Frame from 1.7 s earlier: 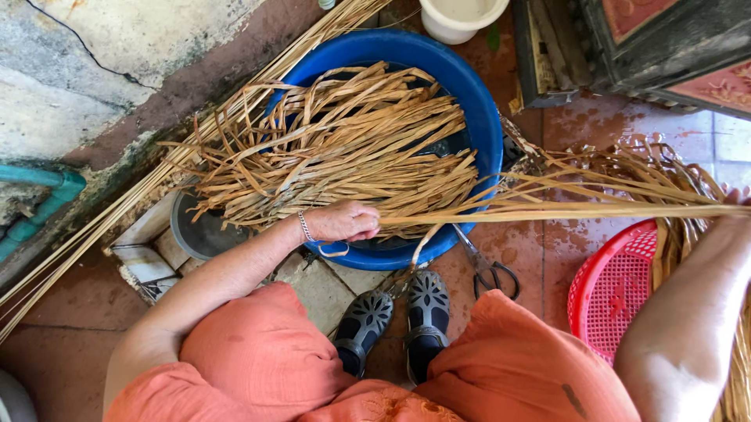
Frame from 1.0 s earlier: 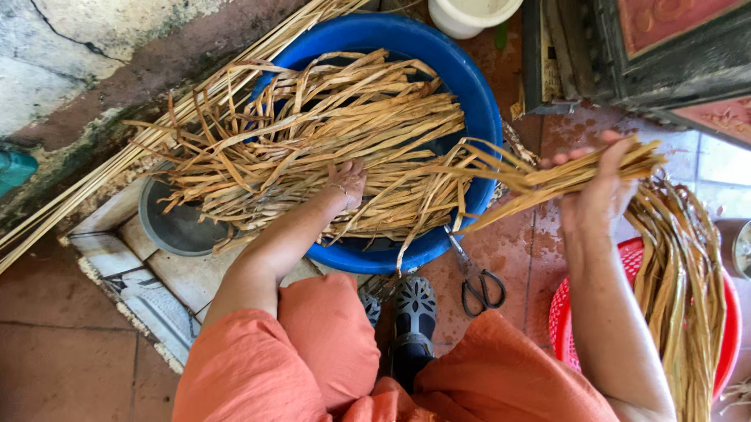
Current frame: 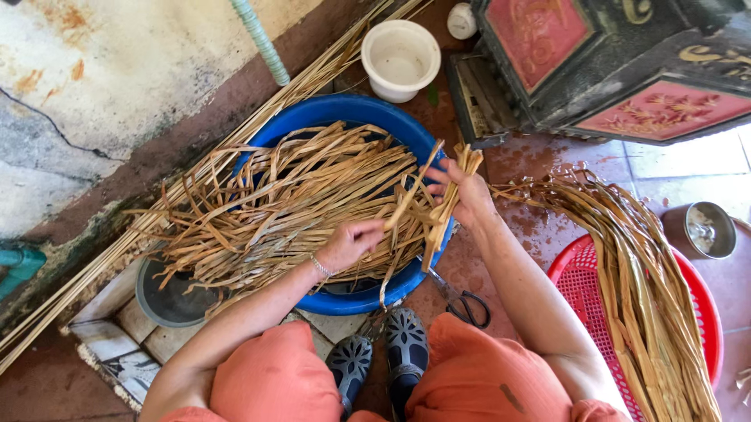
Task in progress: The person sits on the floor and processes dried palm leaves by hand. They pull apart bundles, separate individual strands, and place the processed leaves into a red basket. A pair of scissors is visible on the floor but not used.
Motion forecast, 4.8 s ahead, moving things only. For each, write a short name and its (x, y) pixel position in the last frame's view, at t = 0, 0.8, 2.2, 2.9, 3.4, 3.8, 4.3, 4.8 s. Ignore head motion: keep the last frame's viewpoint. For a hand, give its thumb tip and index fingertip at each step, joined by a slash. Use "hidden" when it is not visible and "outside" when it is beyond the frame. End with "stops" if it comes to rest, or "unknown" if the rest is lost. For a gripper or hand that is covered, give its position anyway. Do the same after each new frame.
thick bundle of dried palm leaf strips: (446, 209) (442, 209) (503, 214) (510, 226) (497, 202) (473, 216) (451, 217) (442, 209)
left hand: (380, 239)/(388, 228) (427, 185)/(429, 198) (430, 244)/(425, 255) (350, 260)/(344, 272) (332, 230)/(340, 214) (353, 208)/(345, 210) (374, 212)/(380, 212) (416, 200)/(422, 199)
right hand: (452, 161)/(439, 160) (436, 171)/(423, 165) (581, 170)/(581, 165) (658, 190)/(653, 186) (556, 138)/(541, 143) (487, 155)/(482, 161) (465, 167)/(452, 168) (443, 168)/(438, 162)

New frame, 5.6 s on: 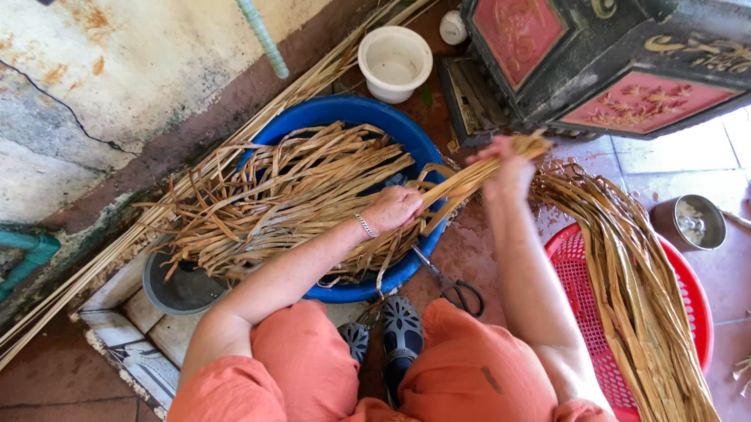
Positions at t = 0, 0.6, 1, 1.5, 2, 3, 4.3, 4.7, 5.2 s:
thick bundle of dried palm leaf strips: (464, 184) (497, 201) (490, 205) (489, 127) (456, 80) (350, 206) (521, 165) (518, 280) (660, 347)
left hand: (419, 200)/(415, 218) (372, 231)/(366, 244) (339, 242)/(334, 242) (447, 214)/(440, 138) (320, 165)/(316, 177) (334, 220)/(339, 216) (418, 222)/(414, 205) (374, 225)/(372, 216) (566, 266)/(605, 245)
right hand: (507, 135)/(499, 135) (620, 162)/(623, 153) (648, 169)/(644, 164) (545, 38)/(528, 50) unknown

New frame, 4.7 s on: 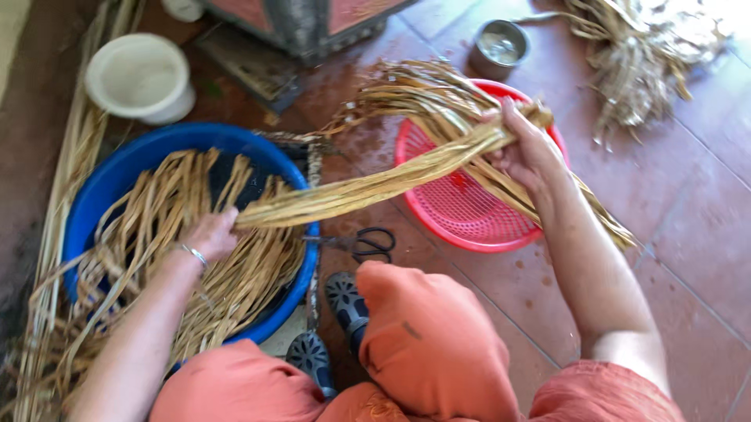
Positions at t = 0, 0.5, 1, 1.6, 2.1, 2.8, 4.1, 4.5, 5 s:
thick bundle of dried palm leaf strips: (393, 182) (510, 153) (520, 165) (499, 148) (499, 148) (491, 131) hidden hidden hidden
left hand: (241, 231)/(235, 224) (396, 146)/(406, 106) (296, 217)/(297, 200) (275, 240)/(272, 227) (268, 241)/(263, 229) (257, 255)/(252, 244) (258, 228)/(257, 227) (243, 201)/(244, 197) (260, 165)/(273, 166)
right hand: (510, 103)/(489, 120) (641, 220)/(626, 218) (648, 246)/(638, 243) (643, 236)/(617, 229) (563, 208)/(587, 193) (528, 158)/(547, 131) (268, 174)/(264, 163) (259, 166)/(264, 170) (242, 152)/(233, 157)

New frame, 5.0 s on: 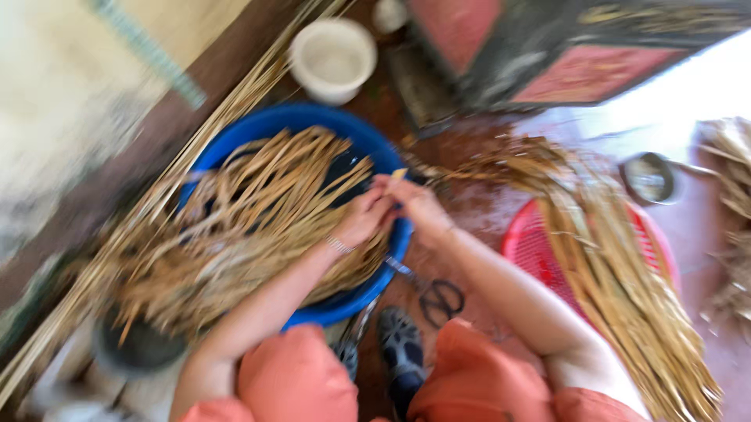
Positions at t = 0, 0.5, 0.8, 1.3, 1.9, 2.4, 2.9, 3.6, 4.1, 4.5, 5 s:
thin bunch of dried palm leaf strips: (381, 205) (393, 211) (409, 211) (437, 218) (457, 228) (451, 227) (394, 222) (403, 260) (405, 251) (399, 250) (403, 241)
left hand: (389, 197)/(398, 203) (395, 202)/(393, 224) (401, 214)/(400, 231) (408, 233)/(406, 249) (402, 257)/(398, 272) (360, 266)/(353, 281) (320, 258)/(326, 253) (363, 221)/(373, 213) (389, 217)/(388, 206) (390, 229)/(396, 226) (404, 200)/(406, 209)
right hand: (392, 186)/(378, 183) (422, 168)/(409, 173) (447, 158)/(436, 165) (503, 157)/(494, 160) (560, 158)/(551, 155) (580, 155)/(572, 147) (448, 176)/(431, 179) (419, 189)/(403, 200) (403, 189)/(394, 189) (419, 174)/(406, 176) (408, 180)/(393, 182)

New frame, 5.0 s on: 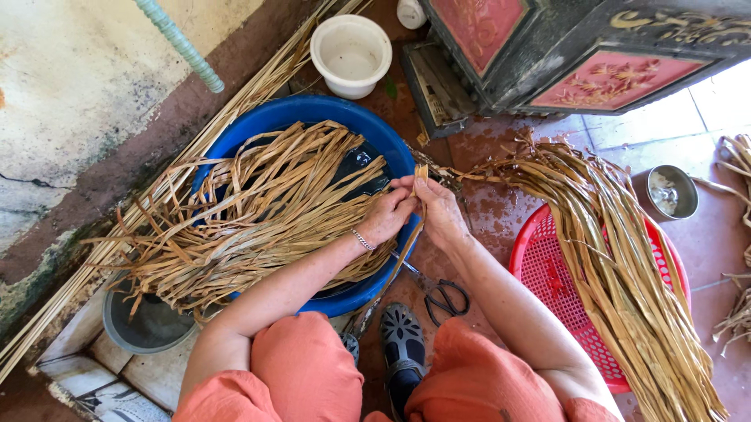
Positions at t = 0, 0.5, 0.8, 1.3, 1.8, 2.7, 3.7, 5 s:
thin bunch of dried palm leaf strips: (411, 240) (433, 215) (450, 218) (460, 226) (449, 237) (459, 243) (418, 243) (454, 227)
left hand: (414, 200)/(416, 209) (421, 218)/(421, 236) (419, 234)/(416, 252) (398, 255)/(392, 272) (350, 275)/(342, 288) (352, 242)/(361, 236) (405, 192)/(411, 201) (405, 248)/(401, 266)
right hand: (420, 180)/(404, 181) (472, 158)/(466, 156) (510, 168)/(500, 159) (557, 172)/(550, 165) (579, 183)/(573, 173) (493, 172)/(490, 179) (415, 182)/(403, 182) (537, 173)/(534, 169)

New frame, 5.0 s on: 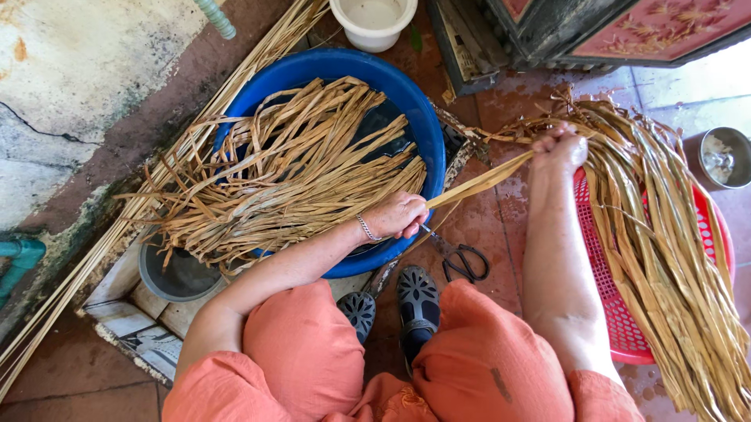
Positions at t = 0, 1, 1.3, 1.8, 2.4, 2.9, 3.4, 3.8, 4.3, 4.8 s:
thin bunch of dried palm leaf strips: (475, 185) (477, 191) (481, 197) (456, 208) (441, 187) (438, 184) (464, 167) (480, 173) (497, 193) (497, 192)
left hand: (422, 206)/(418, 224) (336, 229)/(338, 223) (373, 212)/(381, 202) (373, 172)/(379, 167) (393, 188)/(392, 168) (440, 130)/(442, 148) (456, 158)/(451, 183) (448, 186)/(441, 206) (413, 216)/(403, 231) (380, 220)/(371, 232)
right hand: (572, 127)/(569, 122) (542, 123)/(533, 124) (528, 120)/(517, 131) (463, 142)/(448, 151) (440, 128)/(438, 124) (453, 109)/(430, 115) (517, 91)/(502, 98) (561, 109)/(547, 103) (644, 137)/(636, 130) (687, 146)/(673, 132)

